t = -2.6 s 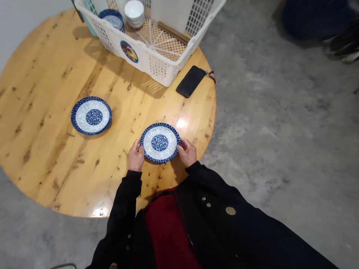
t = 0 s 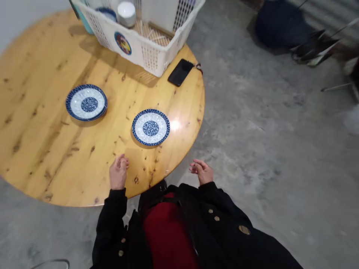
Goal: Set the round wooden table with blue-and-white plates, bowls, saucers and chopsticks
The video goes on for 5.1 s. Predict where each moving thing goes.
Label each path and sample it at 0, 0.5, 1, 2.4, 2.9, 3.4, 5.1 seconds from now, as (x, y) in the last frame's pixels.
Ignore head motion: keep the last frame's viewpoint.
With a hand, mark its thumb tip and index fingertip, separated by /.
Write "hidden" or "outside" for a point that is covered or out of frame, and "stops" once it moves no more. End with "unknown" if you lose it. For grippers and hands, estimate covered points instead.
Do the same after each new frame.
blue-and-white plate: (87, 102) (87, 102) (87, 102) (87, 102) (87, 102) (88, 103) (82, 155)
left hand: (126, 158)/(126, 155) (153, 198)/(149, 189) (108, 220)/(110, 206) (54, 149)/(61, 145) unknown
right hand: (195, 163)/(194, 161) (191, 190)/(187, 186) (165, 200)/(163, 196) (103, 154)/(103, 151) (105, 116)/(109, 112) (102, 110)/(105, 109) (83, 176)/(90, 169)

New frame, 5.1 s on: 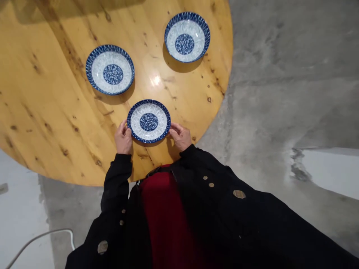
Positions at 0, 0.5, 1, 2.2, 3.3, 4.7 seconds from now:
blue-and-white plate: (111, 70) (111, 70) (111, 70) (111, 70) (103, 71) (88, 213)
left hand: (132, 127)/(129, 120) (132, 128)/(128, 122) (129, 129)/(129, 125) (93, 104)/(92, 102) (84, 85)/(78, 79) (68, 232)/(65, 218)
right hand: (170, 130)/(166, 125) (194, 120)/(193, 117) (178, 124)/(177, 123) (164, 96)/(163, 93) (125, 73)/(126, 70) (107, 214)/(107, 210)

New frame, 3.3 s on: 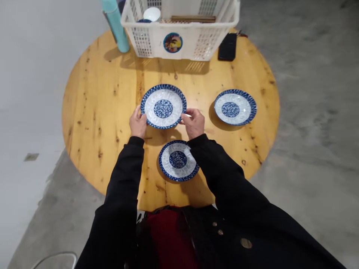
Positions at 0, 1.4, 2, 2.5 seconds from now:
blue-and-white plate: (163, 107) (96, 216) (99, 179) (112, 169)
left hand: (147, 113)/(144, 107) (73, 227)/(76, 210) (78, 185)/(85, 176) (94, 167)/(101, 161)
right hand: (181, 115)/(181, 112) (111, 229)/(112, 224) (113, 191)/(113, 190) (121, 183)/(121, 181)

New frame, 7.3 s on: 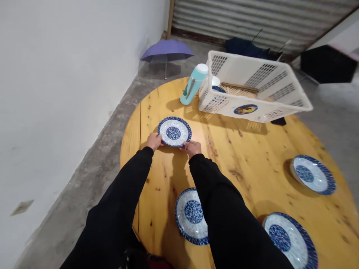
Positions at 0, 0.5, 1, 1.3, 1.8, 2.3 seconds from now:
left hand: (163, 136)/(163, 139) (159, 135)/(158, 139) (160, 133)/(159, 135) (162, 135)/(161, 139) (167, 136)/(167, 139) (171, 157)/(171, 159)
right hand: (181, 143)/(184, 142) (177, 140)/(180, 140) (188, 143)/(192, 142) (251, 187)/(249, 183) outside outside

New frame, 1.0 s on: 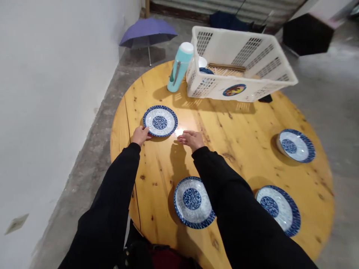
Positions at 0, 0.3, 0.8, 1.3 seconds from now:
left hand: (149, 128)/(148, 131) (152, 130)/(151, 135) (157, 130)/(157, 133) (163, 152)/(164, 153)
right hand: (179, 135)/(183, 133) (243, 171)/(242, 167) (246, 255)/(244, 249) outside

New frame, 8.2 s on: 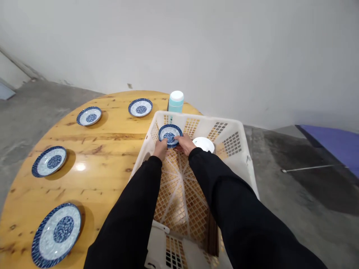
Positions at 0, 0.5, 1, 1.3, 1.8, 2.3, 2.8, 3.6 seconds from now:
stack of blue-and-white saucers: (170, 135) (172, 136) outside outside outside outside outside outside
right hand: (174, 138)/(175, 136) (176, 142)/(176, 137) outside/(115, 253) outside outside outside outside outside

